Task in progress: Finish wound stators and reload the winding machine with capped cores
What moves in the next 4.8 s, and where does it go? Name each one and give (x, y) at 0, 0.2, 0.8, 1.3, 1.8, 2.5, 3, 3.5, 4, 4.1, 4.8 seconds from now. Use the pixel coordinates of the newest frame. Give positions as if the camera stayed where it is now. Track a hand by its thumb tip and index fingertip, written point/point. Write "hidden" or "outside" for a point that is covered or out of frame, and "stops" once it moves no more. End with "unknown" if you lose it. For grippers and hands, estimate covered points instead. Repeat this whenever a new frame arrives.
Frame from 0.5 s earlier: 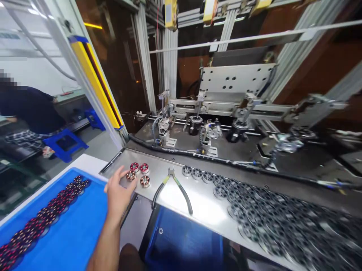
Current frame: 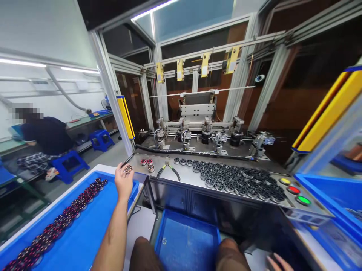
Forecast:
copper-wound stator: (128, 170) (127, 174) (186, 227) (187, 228) (182, 222) (186, 230) (191, 234) (189, 230) (191, 241) stops
left hand: (134, 167)/(123, 161) (133, 172)/(121, 165) (185, 234)/(175, 211) (190, 236)/(178, 205) (184, 231)/(173, 202) (191, 244)/(179, 208) (194, 246)/(187, 217) (198, 244)/(190, 219) (198, 246)/(193, 228) (198, 247)/(194, 229) (197, 247)/(191, 227)

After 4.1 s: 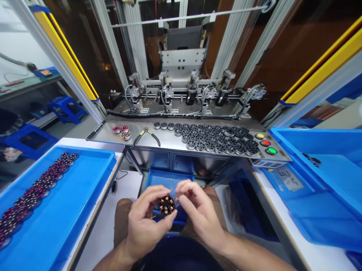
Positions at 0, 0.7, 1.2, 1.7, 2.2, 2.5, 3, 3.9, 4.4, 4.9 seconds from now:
copper-wound stator: (166, 205) (164, 205) (165, 207) (165, 210) (165, 211) (173, 221) (176, 217) (178, 201) (178, 203) (180, 205)
left hand: (173, 208)/(169, 194) (172, 209)/(167, 193) (173, 212)/(168, 194) (170, 214)/(168, 197) (172, 217)/(169, 198) (180, 239)/(179, 208) (186, 238)/(179, 204) (172, 212)/(181, 195) (166, 219)/(164, 200) (183, 220)/(175, 200)
right hand: (179, 195)/(180, 195) (177, 206)/(178, 196) (178, 202)/(180, 212) (182, 209)/(180, 209) (184, 221)/(182, 215) (188, 249)/(175, 226) (191, 229)/(185, 228) (192, 200)/(188, 209) (191, 194)/(190, 209) (196, 201)/(194, 215)

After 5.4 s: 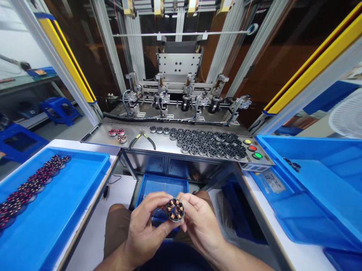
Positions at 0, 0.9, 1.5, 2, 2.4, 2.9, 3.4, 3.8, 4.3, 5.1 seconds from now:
copper-wound stator: (175, 210) (174, 214) (170, 209) (175, 222) (166, 211) (169, 205) (173, 197) (176, 205) (168, 190) (180, 202)
left hand: (174, 218)/(169, 201) (170, 216)/(175, 205) (173, 220)/(168, 200) (162, 210)/(178, 219) (152, 196)/(170, 199) (158, 213)/(157, 188) (172, 207)/(167, 186) (170, 209)/(172, 190) (169, 200)/(162, 189) (180, 213)/(174, 190)
right hand: (181, 197)/(180, 211) (186, 220)/(183, 214) (183, 209)/(178, 211) unknown

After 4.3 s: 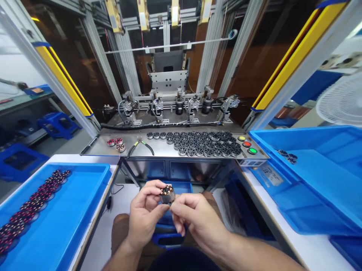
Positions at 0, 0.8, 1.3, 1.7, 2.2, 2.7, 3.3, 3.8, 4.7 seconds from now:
copper-wound stator: (167, 194) (179, 205) (169, 199) (170, 203) (173, 213) (167, 206) (165, 210) (131, 213) (152, 202)
green-handled cutting pliers: (140, 145) (140, 145) (140, 145) (140, 145) (140, 145) (140, 145) (140, 145) (138, 145) (184, 241)
left hand: (169, 203)/(161, 193) (181, 215)/(174, 193) (168, 201)/(168, 190) (166, 206)/(171, 194) (171, 219)/(177, 207) (171, 212)/(168, 196) (167, 220)/(161, 200) (133, 222)/(121, 214) (152, 209)/(149, 202)
right hand: (170, 204)/(180, 218) (184, 208)/(180, 195) (175, 204)/(177, 208) (183, 203)/(185, 210) (185, 226)/(186, 209) (184, 229)/(185, 208) (178, 205)/(185, 215) (139, 144)/(142, 140) outside/(175, 226)

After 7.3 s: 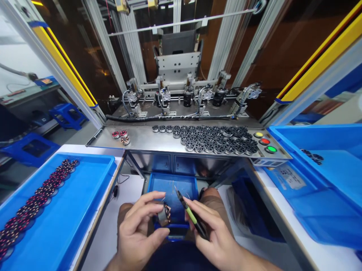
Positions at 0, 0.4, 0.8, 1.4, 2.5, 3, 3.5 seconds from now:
copper-wound stator: (164, 215) (166, 213) (167, 209) (166, 212) (158, 205) (138, 205) (142, 198)
green-handled cutting pliers: (190, 213) (196, 224) (194, 237) (188, 236) (201, 222) hidden hidden
left hand: (165, 226)/(162, 209) (162, 218)/(164, 204) (158, 211)/(169, 206) (157, 215)/(160, 212) (152, 209)/(155, 203) (128, 216)/(135, 184) (146, 210)/(138, 188)
right hand: (196, 231)/(180, 198) (204, 248)/(185, 209) outside/(184, 227) outside/(180, 222) (208, 251)/(193, 208) unknown

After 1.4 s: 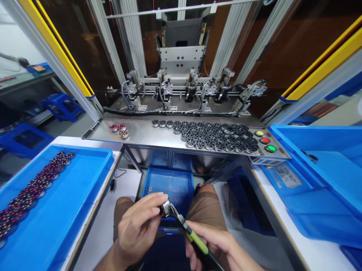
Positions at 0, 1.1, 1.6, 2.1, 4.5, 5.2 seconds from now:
copper-wound stator: (166, 208) (157, 201) (137, 201) (141, 193) hidden hidden
green-handled cutting pliers: (192, 235) (201, 218) hidden hidden (143, 131) (143, 131)
red-wound stator: (114, 128) (114, 128) (114, 128) (114, 128) (104, 130) (158, 208)
left hand: (156, 210)/(160, 208) (151, 205)/(155, 199) (126, 212)/(133, 179) (144, 206)/(137, 183) (112, 132)/(100, 119) (163, 215)/(148, 193)
right hand: outside/(180, 218) (207, 247)/(192, 204) unknown

